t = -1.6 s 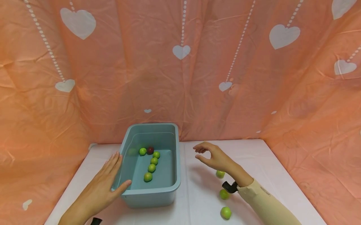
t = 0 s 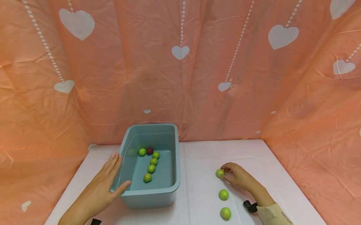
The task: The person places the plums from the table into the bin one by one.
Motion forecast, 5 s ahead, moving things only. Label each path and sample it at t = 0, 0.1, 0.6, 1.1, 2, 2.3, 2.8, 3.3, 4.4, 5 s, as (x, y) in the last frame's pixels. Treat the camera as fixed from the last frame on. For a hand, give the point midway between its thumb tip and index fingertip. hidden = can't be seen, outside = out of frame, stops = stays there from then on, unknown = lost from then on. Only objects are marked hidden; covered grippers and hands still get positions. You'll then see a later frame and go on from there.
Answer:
green plum: (220, 173) (220, 173) (218, 171) (212, 165) (194, 152) (188, 146) (175, 143) (161, 145) (143, 158) (143, 165)
right hand: (219, 175) (219, 175) (217, 173) (211, 166) (194, 154) (188, 148) (174, 144) (161, 146) (143, 159) (142, 165)

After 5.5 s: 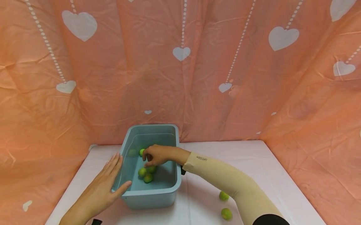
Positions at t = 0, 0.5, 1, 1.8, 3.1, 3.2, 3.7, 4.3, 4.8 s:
right hand: (142, 164) (140, 154) (152, 148) (171, 149) (208, 176) (210, 179) (218, 190) (222, 197) (220, 191)

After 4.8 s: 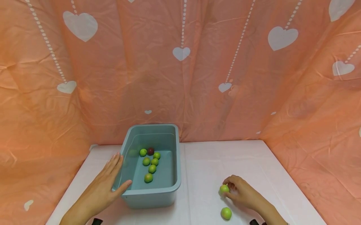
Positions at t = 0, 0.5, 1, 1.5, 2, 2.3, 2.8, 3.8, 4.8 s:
green plum: (225, 190) (214, 178) (202, 164) (192, 152) (175, 147) (168, 147) (159, 149) (154, 151) (149, 158)
right hand: (221, 191) (211, 180) (199, 166) (190, 154) (173, 150) (165, 149) (156, 151) (150, 153) (145, 161)

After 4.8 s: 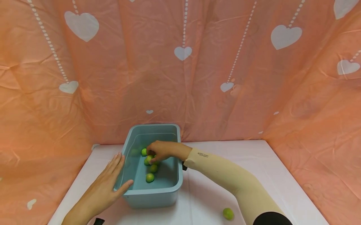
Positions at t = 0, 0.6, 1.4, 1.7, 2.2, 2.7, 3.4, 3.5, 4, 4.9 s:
green plum: (149, 159) (139, 182) stops
right hand: (146, 161) (147, 152) (166, 144) (174, 148) (187, 157) (198, 167) (210, 182) (212, 186) (219, 201) (226, 214)

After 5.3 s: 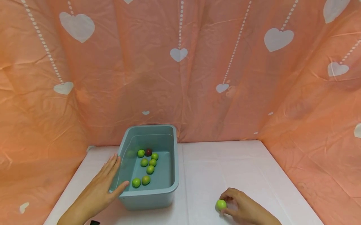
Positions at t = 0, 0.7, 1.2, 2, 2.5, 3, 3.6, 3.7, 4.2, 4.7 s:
green plum: (221, 205) (210, 184) (199, 167) (174, 151) (158, 147) (151, 151) (154, 155) (154, 155) (155, 156) (166, 167)
right hand: (219, 208) (208, 187) (197, 170) (173, 154) (157, 150) (148, 152) (151, 156) (152, 157) (153, 157) (149, 152)

